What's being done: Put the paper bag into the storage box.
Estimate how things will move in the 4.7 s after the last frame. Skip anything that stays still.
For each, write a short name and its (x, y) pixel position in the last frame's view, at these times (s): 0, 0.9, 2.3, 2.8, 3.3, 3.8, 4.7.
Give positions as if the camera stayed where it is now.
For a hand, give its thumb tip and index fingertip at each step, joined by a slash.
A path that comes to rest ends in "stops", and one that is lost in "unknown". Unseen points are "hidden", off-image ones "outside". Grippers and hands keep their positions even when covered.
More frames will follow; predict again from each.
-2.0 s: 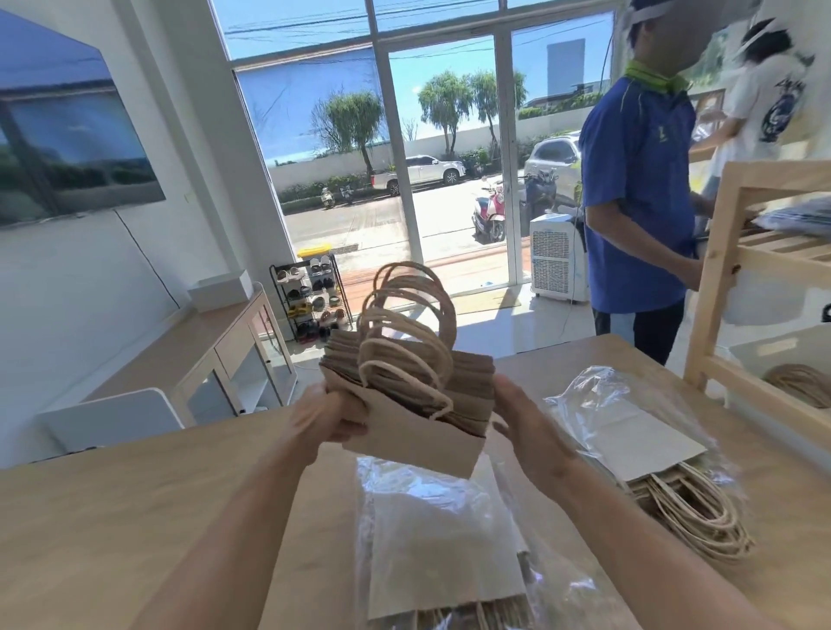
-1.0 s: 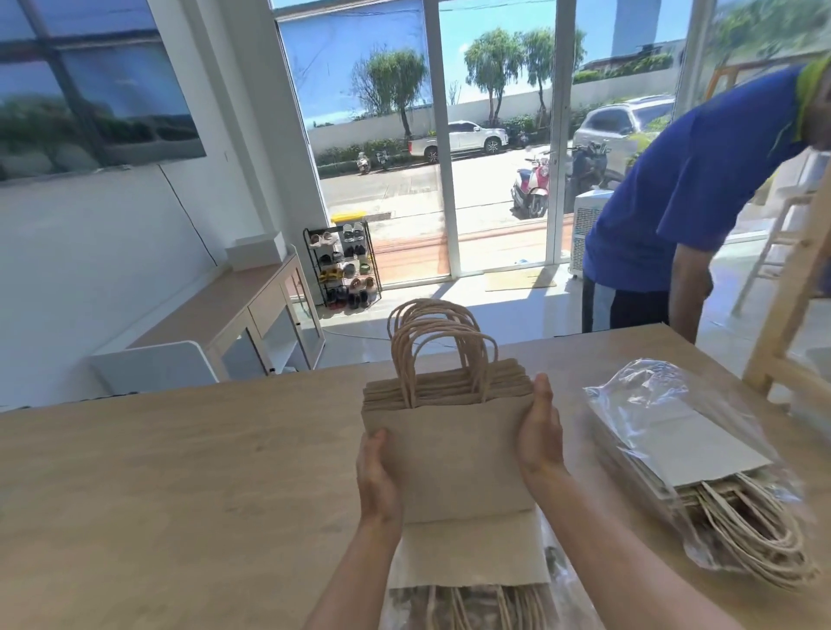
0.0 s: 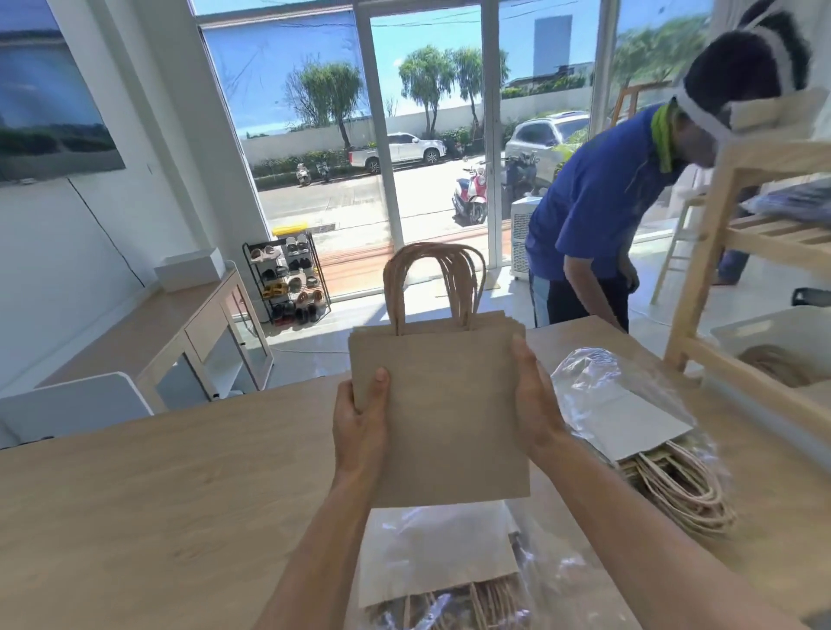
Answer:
stack of brown paper bags: (441, 409) outside outside outside outside outside outside
left hand: (380, 365)/(382, 372) outside outside outside outside outside outside
right hand: (509, 329)/(483, 345) outside outside outside outside outside outside

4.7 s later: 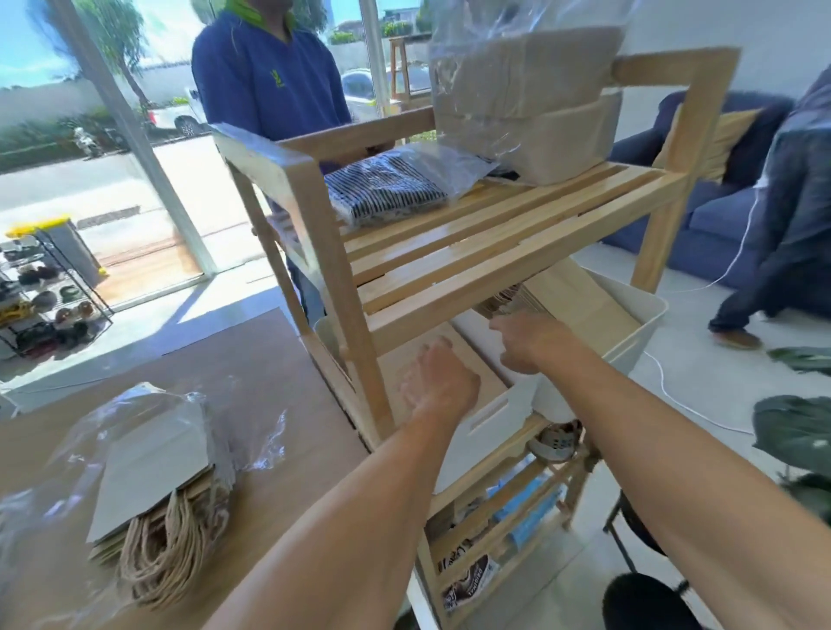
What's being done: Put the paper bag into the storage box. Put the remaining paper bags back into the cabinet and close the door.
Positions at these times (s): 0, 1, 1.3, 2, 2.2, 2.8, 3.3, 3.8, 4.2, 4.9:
stack of brown paper bags: (441, 364) (391, 388) stops
small plastic-wrapped pack of paper bags: (153, 468) (153, 468) (153, 468) (150, 464) (141, 476) (72, 611) outside outside outside (323, 627)
left hand: (459, 375)/(446, 341) (79, 519)/(72, 511) outside (135, 496)/(124, 470) (131, 505)/(105, 482) outside/(29, 577) outside outside outside outside/(294, 606)
right hand: (507, 350)/(495, 330) (241, 481)/(273, 488) (149, 473)/(235, 422) (164, 484)/(170, 447) (152, 498)/(160, 452) outside/(82, 597) outside outside outside outside/(354, 582)

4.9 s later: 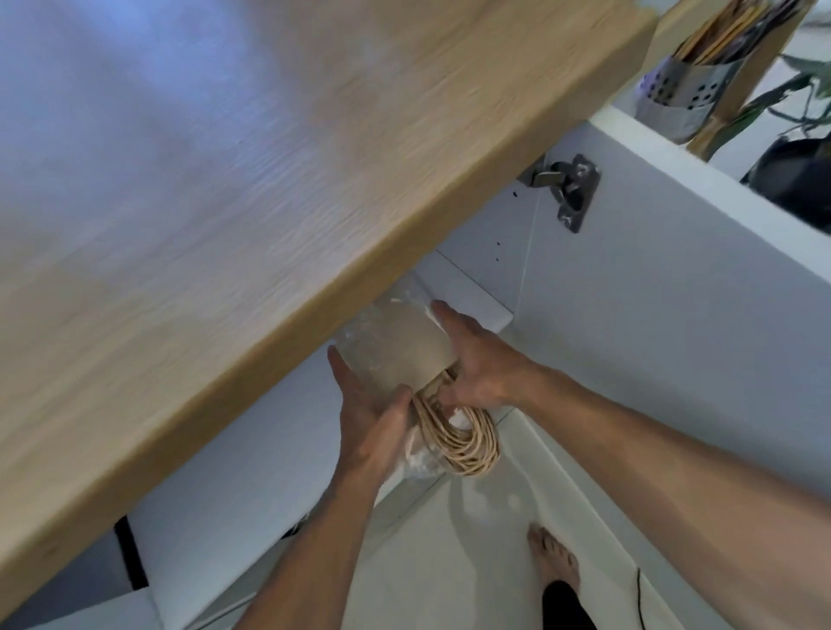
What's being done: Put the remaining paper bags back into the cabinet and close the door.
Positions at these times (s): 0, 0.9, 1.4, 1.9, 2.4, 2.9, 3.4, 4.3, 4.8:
small plastic-wrapped pack of paper bags: (400, 348) (423, 306) (410, 341) (303, 405) stops
left hand: (404, 390)/(353, 334) (415, 329)/(383, 290) (400, 369)/(400, 334) unknown
right hand: (434, 397)/(430, 296) (460, 342)/(459, 299) (477, 385)/(472, 320) unknown

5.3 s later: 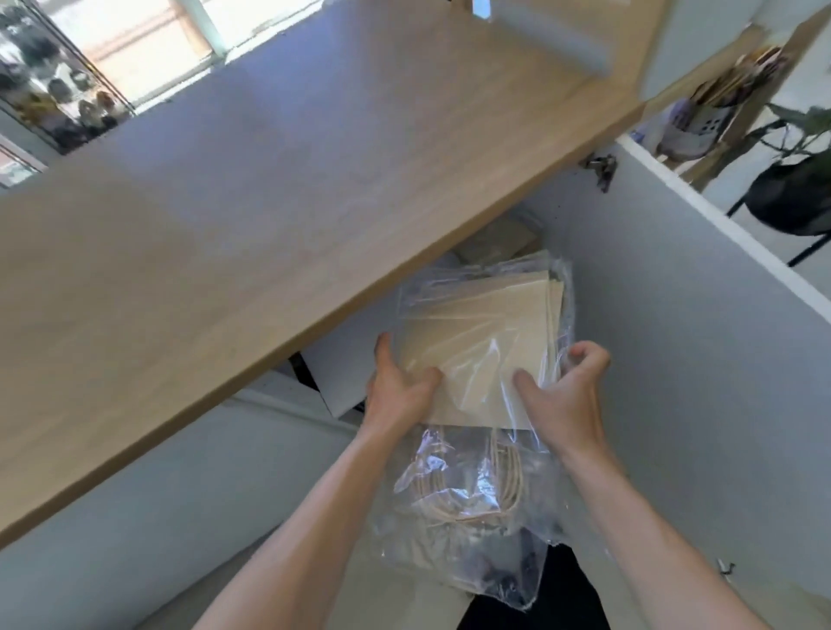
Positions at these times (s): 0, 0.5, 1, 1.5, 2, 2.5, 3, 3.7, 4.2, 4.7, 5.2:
large plastic-wrapped pack of paper bags: (478, 357) (401, 353) (395, 348) (391, 338) (391, 334) (395, 321) (382, 333) stops
white cabinet door: (714, 364) (714, 364) (714, 364) (714, 364) (714, 364) (714, 364) (714, 364) (804, 421) (774, 472) (638, 442) (529, 420)
left hand: (439, 366)/(385, 326) (400, 379)/(358, 348) (403, 361)/(360, 355) (398, 375)/(380, 351) (390, 360)/(374, 333) (388, 348)/(375, 330) (512, 310)/(491, 264) outside outside (624, 508)/(627, 490) (285, 402)/(253, 369)
right hand: (516, 373)/(568, 352) (423, 346)/(443, 314) (426, 338)/(437, 314) (426, 373)/(416, 341) (418, 345)/(404, 321) (441, 343)/(424, 311) (600, 343)/(587, 288) outside outside outside outside/(455, 593)

